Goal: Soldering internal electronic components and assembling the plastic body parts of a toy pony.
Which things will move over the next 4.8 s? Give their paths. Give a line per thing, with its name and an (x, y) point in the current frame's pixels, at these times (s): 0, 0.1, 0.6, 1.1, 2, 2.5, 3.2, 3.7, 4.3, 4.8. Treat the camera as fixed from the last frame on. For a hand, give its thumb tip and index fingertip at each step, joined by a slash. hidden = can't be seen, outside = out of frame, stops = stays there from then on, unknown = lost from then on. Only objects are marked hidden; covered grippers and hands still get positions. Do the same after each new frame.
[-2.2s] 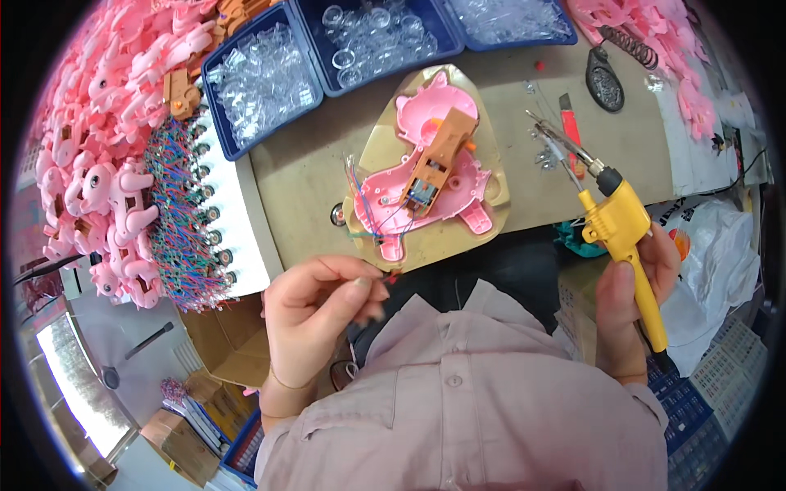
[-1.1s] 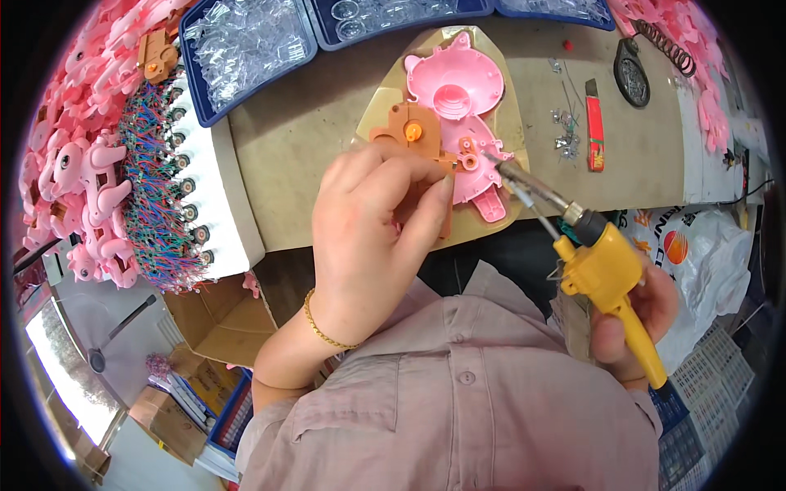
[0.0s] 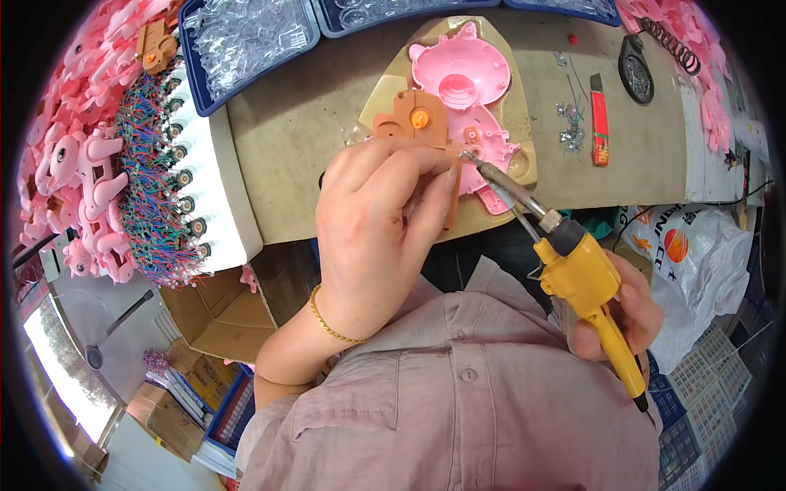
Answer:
yellow soldering iron: (580, 275) (593, 280) hidden (710, 108) stops
brown gearbox module: (416, 125) (421, 123) (405, 173) (405, 173) (405, 173) (405, 173) (405, 173) (450, 164) (427, 240) (427, 240)
colored wire harness with LED and switch: hidden hidden hidden (360, 226) (385, 131) hidden hidden (390, 121) (420, 107) (385, 103)
left hand: (436, 179)/(433, 172) (443, 181)/(439, 172) (335, 174)/(329, 154) (331, 245)/(322, 220) (375, 213)/(364, 176) (364, 197)/(354, 192) (364, 232)/(365, 191) (369, 207)/(365, 170) (417, 139)/(401, 127) (399, 130)/(400, 108)

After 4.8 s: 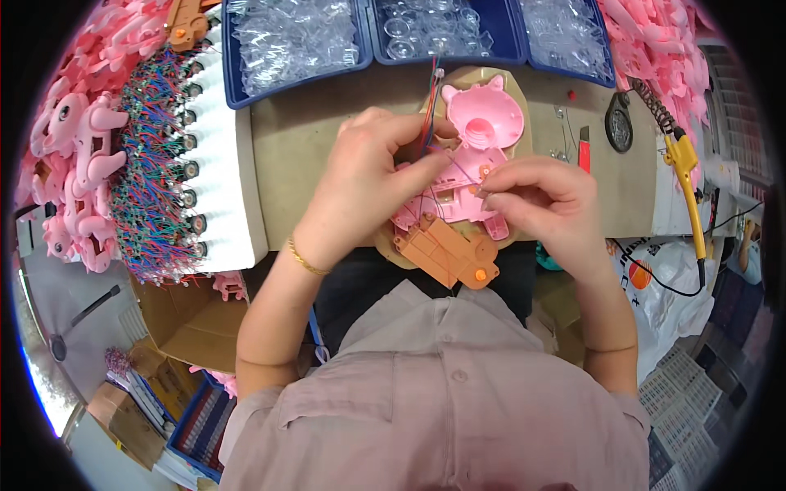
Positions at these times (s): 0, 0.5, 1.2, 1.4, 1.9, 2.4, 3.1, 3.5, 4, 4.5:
brown gearbox module: (450, 253) (450, 253) (450, 253) (450, 253) (450, 253) (450, 253) (450, 253) (450, 246) (456, 249) (447, 202)
colored wire harness with LED and switch: (429, 129) (443, 133) (450, 133) (427, 128) (442, 129) (452, 142) (454, 138) (437, 105) (445, 103) (418, 141)
left hand: (438, 154)/(439, 135) (436, 151)/(428, 144) (439, 152)/(434, 140) (438, 155)/(435, 144) (432, 150)/(429, 135) (439, 158)/(435, 143) (448, 150)/(443, 135) (430, 131)/(417, 129) (433, 125)/(418, 114) (390, 227)/(390, 205)
right hand: (498, 205)/(493, 194) (458, 187)/(455, 177) (465, 194)/(460, 173) (479, 174)/(478, 159) (468, 185)/(465, 174) (464, 187)/(460, 175) (462, 189)/(460, 174) (467, 281)/(479, 219) (483, 282)/(481, 218) (493, 219)/(460, 171)

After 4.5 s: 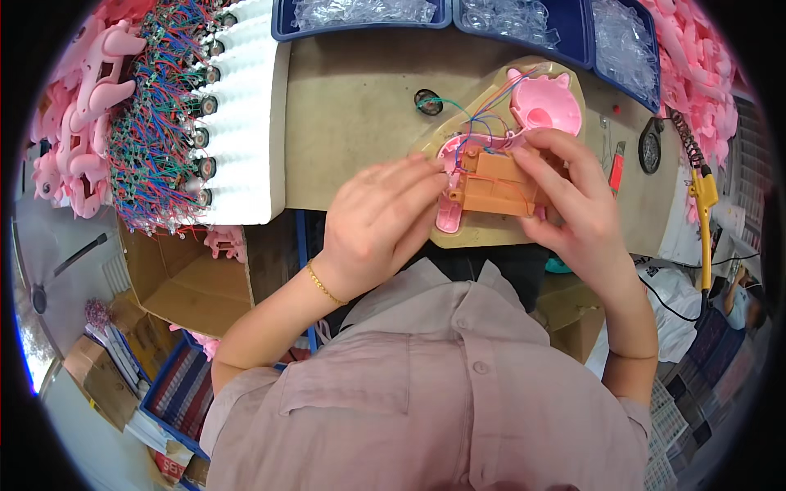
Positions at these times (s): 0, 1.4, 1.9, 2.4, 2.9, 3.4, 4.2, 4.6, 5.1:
brown gearbox module: (504, 184) (520, 171) stops
small round speaker: (427, 102) (427, 102) (427, 102) (468, 108) (508, 117) (547, 128) (531, 122) stops
colored wire harness with LED and switch: (476, 123) (476, 123) (489, 131) (478, 136) (495, 143) (493, 136) (493, 134) (505, 175) (520, 185)
left hand: (431, 199)/(439, 176) (491, 181)/(486, 174) (479, 135)/(468, 116) (465, 142)/(466, 128) (488, 149)/(482, 137) (492, 144)/(484, 136) (492, 134)/(480, 130) (476, 200)/(502, 179) (492, 212)/(522, 172)
right hand: (534, 211)/(519, 155) (531, 108)/(526, 72) (543, 123)/(537, 125) (530, 109)/(526, 86) (557, 155)/(563, 130) (558, 137)/(562, 122) (536, 202)/(546, 182) (553, 209)/(567, 184) (590, 210)/(589, 206)

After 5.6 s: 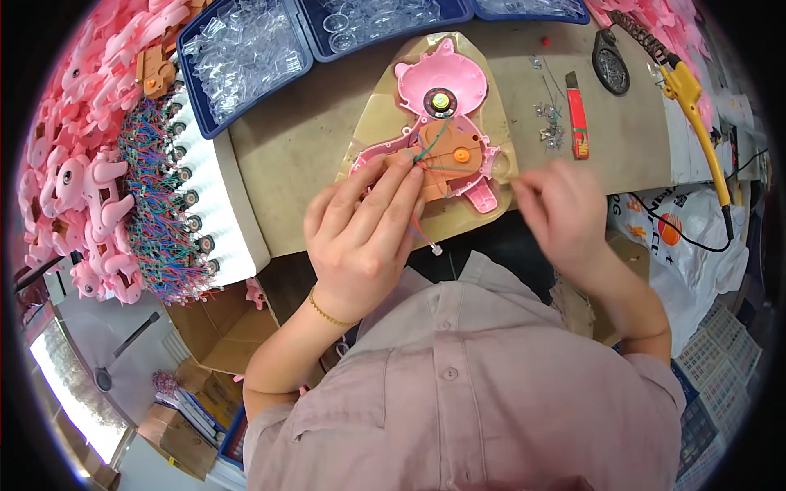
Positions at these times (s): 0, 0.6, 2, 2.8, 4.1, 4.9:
pink pony half shell with blue linkage: hidden hidden hidden hidden (79, 168) (286, 186)
colored wire harness with LED and switch: (420, 160) (415, 170) (403, 172) hidden (401, 167) (401, 167)
small clear plastic piece: hidden hidden hidden hidden (552, 154) (516, 160)
left hand: (405, 201)/(414, 172) (432, 218)/(444, 191) (443, 232)/(448, 210) (439, 242)/(458, 204) (74, 241)/(75, 196) (174, 233)/(215, 192)
right hand: (516, 187)/(523, 182) (493, 153)/(492, 140) (505, 175)/(500, 158) (447, 10)/outside (543, 172)/(536, 132) (335, 140)/(330, 89)

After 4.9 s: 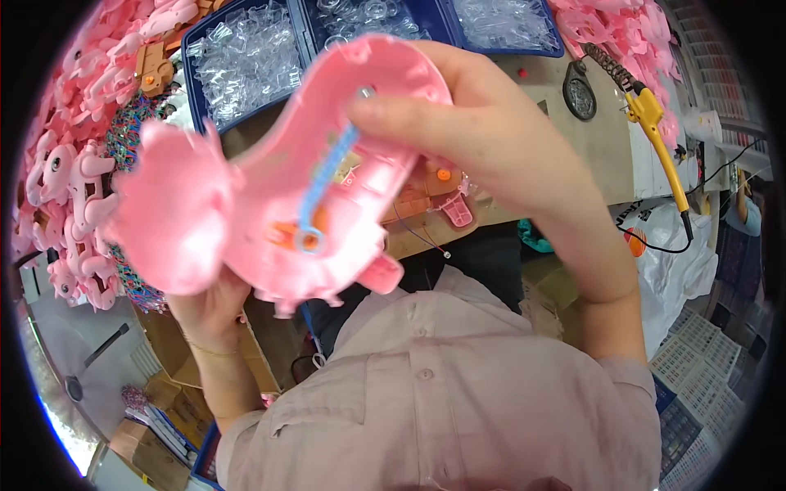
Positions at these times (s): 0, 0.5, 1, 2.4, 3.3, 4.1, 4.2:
pink pony half shell with blue linkage: (289, 190) (282, 205) (304, 203) (353, 173) (378, 157) (436, 152) (437, 153)
small clear plastic piece: (492, 178) (466, 183) (466, 183) (466, 183) (466, 183) hidden hidden
left hand: (167, 229)/(213, 192) (211, 249)/(251, 182) (322, 280)/(309, 209) (377, 214)/(349, 178) (354, 227)/(360, 188) (386, 226)/(394, 191) (385, 230)/(392, 194)
right hand: (351, 150)/(340, 105) (460, 265)/(418, 249) (385, 269)/(367, 219) (394, 200)/(395, 187) (476, 162)/(471, 138) (453, 177)/(413, 143) (451, 176)/(411, 143)

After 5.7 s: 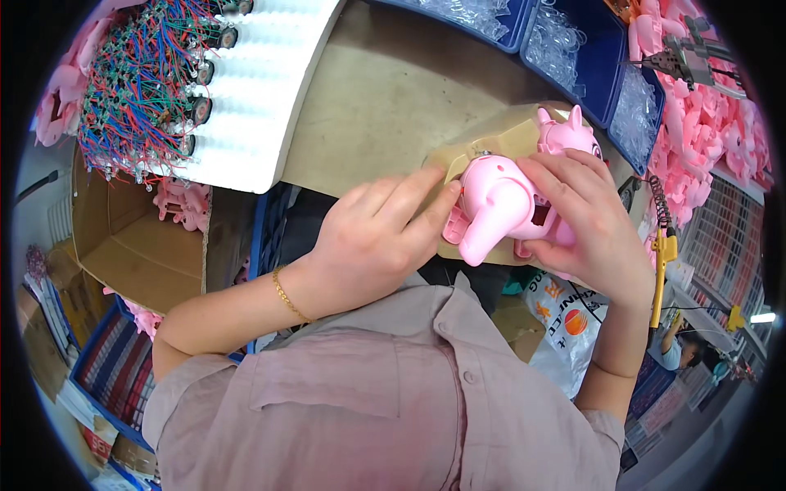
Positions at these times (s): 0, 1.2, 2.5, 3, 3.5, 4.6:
pink pony half shell: (457, 226) (457, 226) (451, 194) (422, 271) (472, 236) (517, 263)
pink pony half shell with blue linkage: (522, 194) (551, 188) (562, 195) (598, 283) (618, 255) (651, 273)
left hand: (424, 217)/(454, 188) (499, 234)/(555, 185) (520, 253)/(550, 208) (525, 297)/(551, 235) (540, 288)/(564, 228) (524, 288)/(579, 211)
right hand: (538, 246)/(526, 167) (548, 258)/(526, 274) (571, 185)/(590, 149) (689, 350)/(668, 277) (678, 341)/(660, 237) (649, 429)/(709, 250)

